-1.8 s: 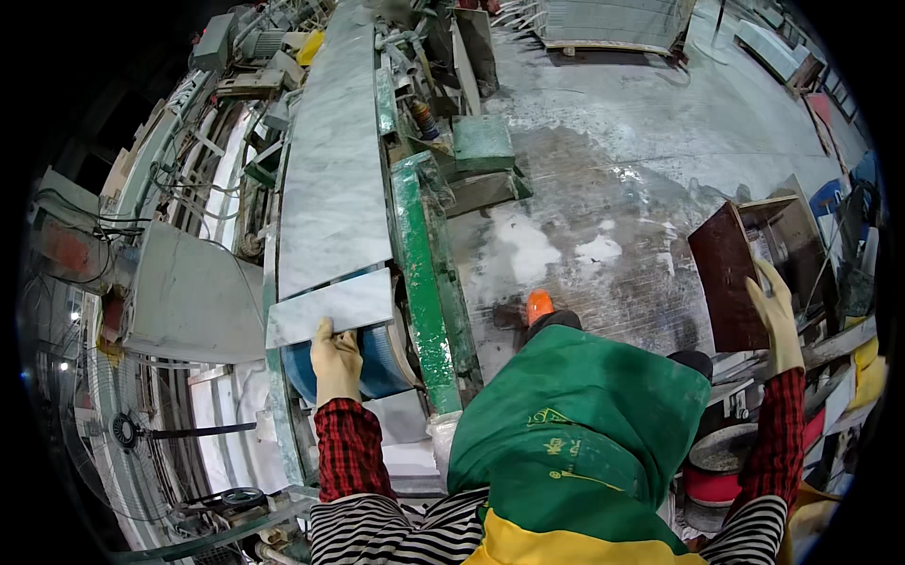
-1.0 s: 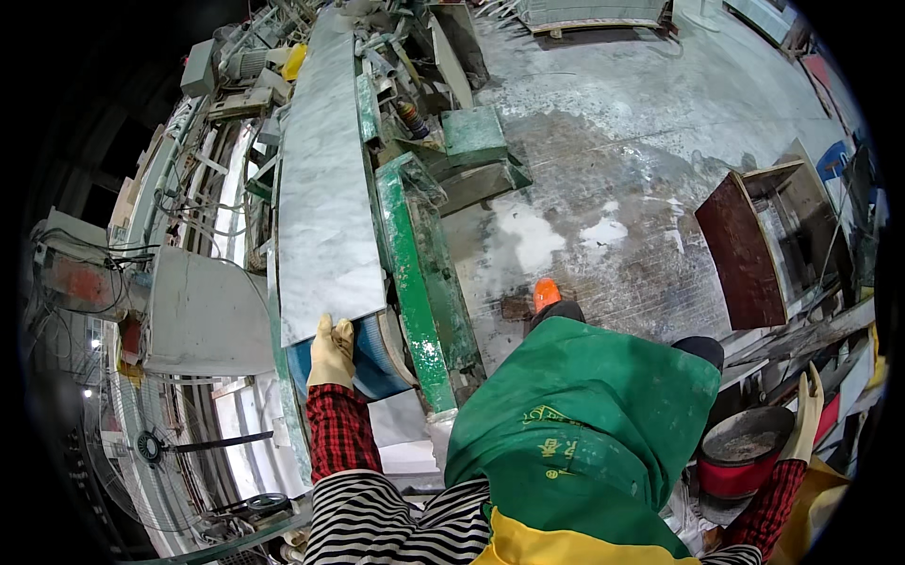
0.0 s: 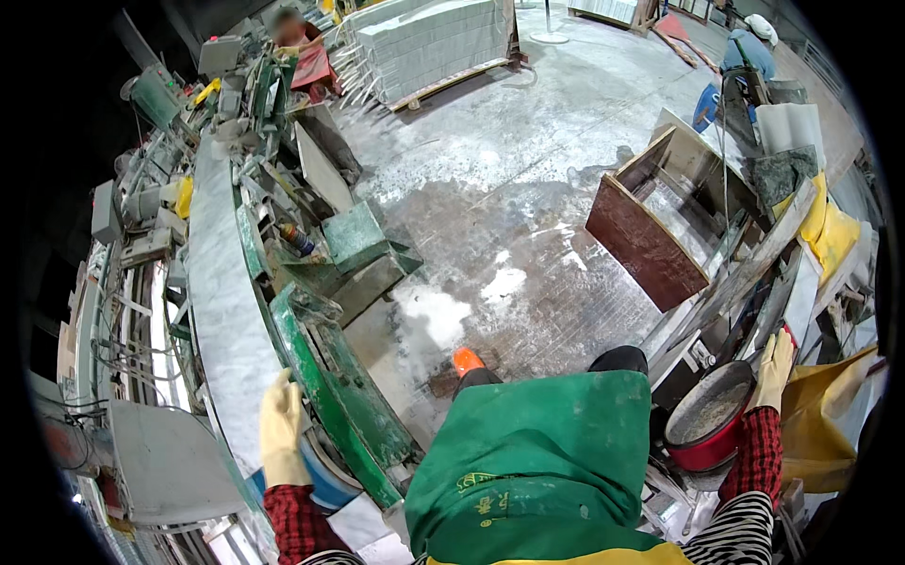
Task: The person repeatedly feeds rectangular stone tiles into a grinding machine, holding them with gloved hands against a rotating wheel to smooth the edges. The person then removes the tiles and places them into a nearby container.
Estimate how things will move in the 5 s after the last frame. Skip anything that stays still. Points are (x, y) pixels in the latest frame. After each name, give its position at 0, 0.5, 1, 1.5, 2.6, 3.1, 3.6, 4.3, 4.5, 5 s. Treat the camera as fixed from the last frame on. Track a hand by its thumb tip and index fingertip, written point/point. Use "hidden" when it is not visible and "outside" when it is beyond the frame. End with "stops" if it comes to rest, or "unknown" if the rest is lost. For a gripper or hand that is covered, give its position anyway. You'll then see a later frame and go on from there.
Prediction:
left hand: (294, 388)/(291, 377) (331, 365)/(315, 346) (335, 368)/(324, 350) (335, 366)/(326, 353) stops
right hand: (773, 340)/(784, 330) (785, 337)/(793, 330) (780, 335)/(797, 324) (781, 335)/(793, 326) (772, 345)/(788, 332) (769, 349)/(786, 336) (767, 356)/(784, 341) (764, 365)/(781, 349) (763, 367)/(780, 352) unknown

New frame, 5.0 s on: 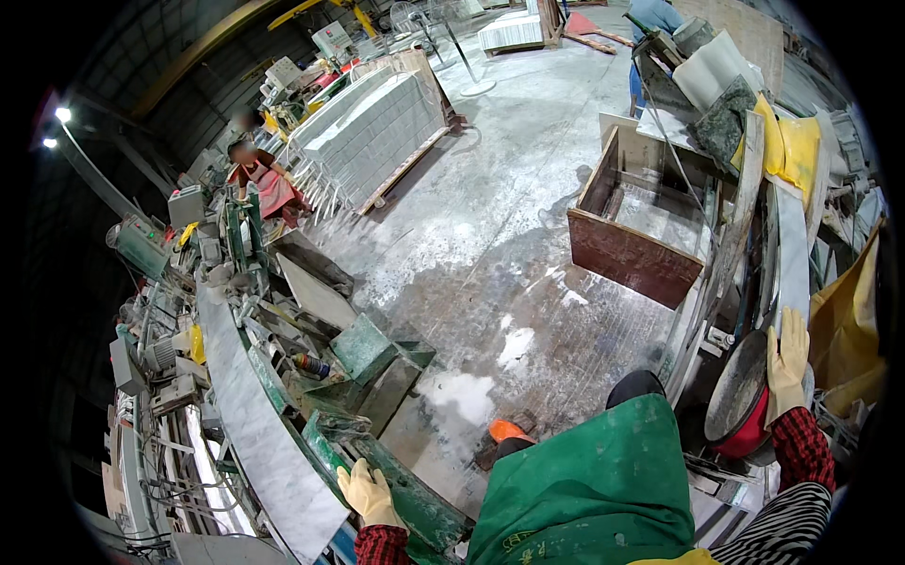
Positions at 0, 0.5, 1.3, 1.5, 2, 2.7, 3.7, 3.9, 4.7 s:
white marble tile: (793, 294) (793, 294) (783, 312) (797, 296) (460, 430) (334, 558) (336, 543) stops
left hand: (378, 474)/(367, 469) (377, 474)/(368, 470) (379, 473)/(364, 462) (374, 462)/(362, 453) (439, 421)/(461, 394) outside/(336, 561) (333, 545)/(342, 541) (330, 545)/(336, 540) (327, 543)/(343, 554)

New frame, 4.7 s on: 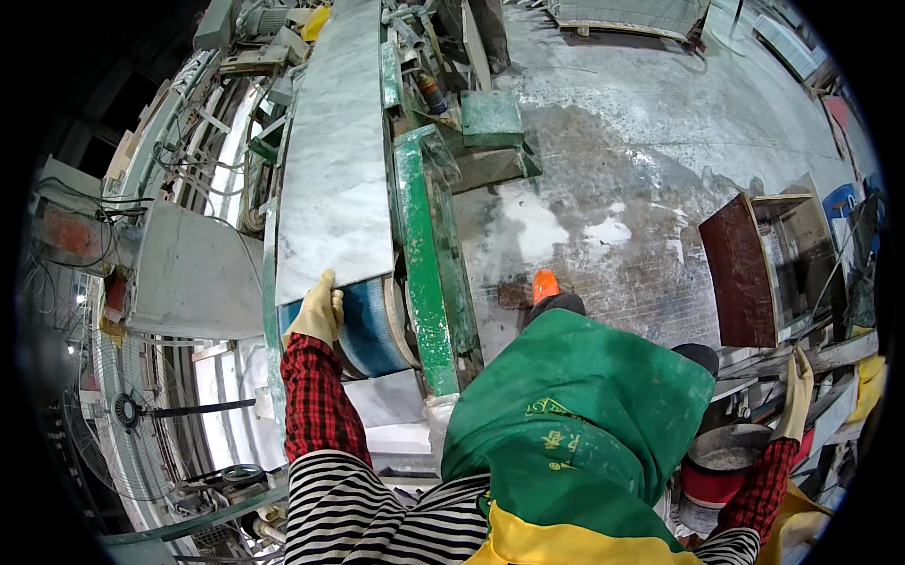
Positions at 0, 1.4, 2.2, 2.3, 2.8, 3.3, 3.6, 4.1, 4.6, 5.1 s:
white marble tile: (334, 271) (341, 243) stops
left hand: (327, 268)/(334, 290) (434, 240)/(439, 214) (438, 237)/(441, 215) (438, 237)/(442, 215) (437, 239)/(443, 216) (435, 239)/(443, 217) (439, 240)/(446, 218) (439, 244)/(443, 220) (440, 242)/(445, 220) (447, 240)/(450, 220)
right hand: (795, 357)/(797, 348) (809, 430)/(815, 427) (801, 434)/(814, 431) (801, 435)/(814, 431) (797, 438)/(810, 433) (792, 442)/(806, 436) (790, 444)/(804, 438) (786, 448)/(799, 442) (782, 452)/(796, 446) (779, 455)/(793, 450)

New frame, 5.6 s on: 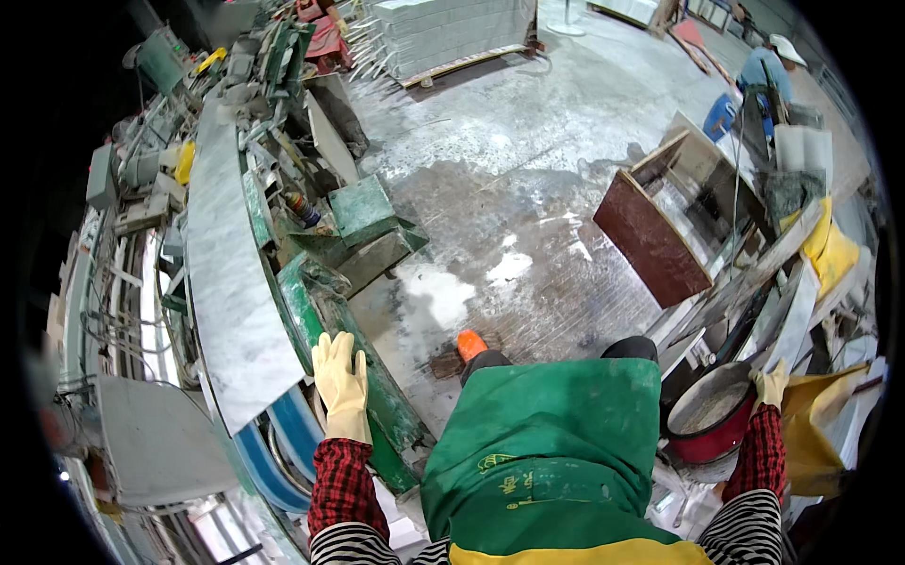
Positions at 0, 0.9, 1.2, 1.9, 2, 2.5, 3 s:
white marble tile: (790, 336) (391, 330) (288, 407) (275, 417) stops
left hand: (357, 354)/(351, 336) (409, 343)/(422, 312) (290, 431)/(290, 414) (279, 428)/(284, 431) (277, 425)/(284, 429) (274, 421)/(284, 432) (297, 389)/(288, 382)
right hand: (757, 378)/(784, 359) (510, 366)/(470, 322) (412, 413)/(370, 389) (683, 266)/(683, 242) (684, 272)/(684, 249) (688, 295)/(688, 273) (773, 324)/(784, 310)

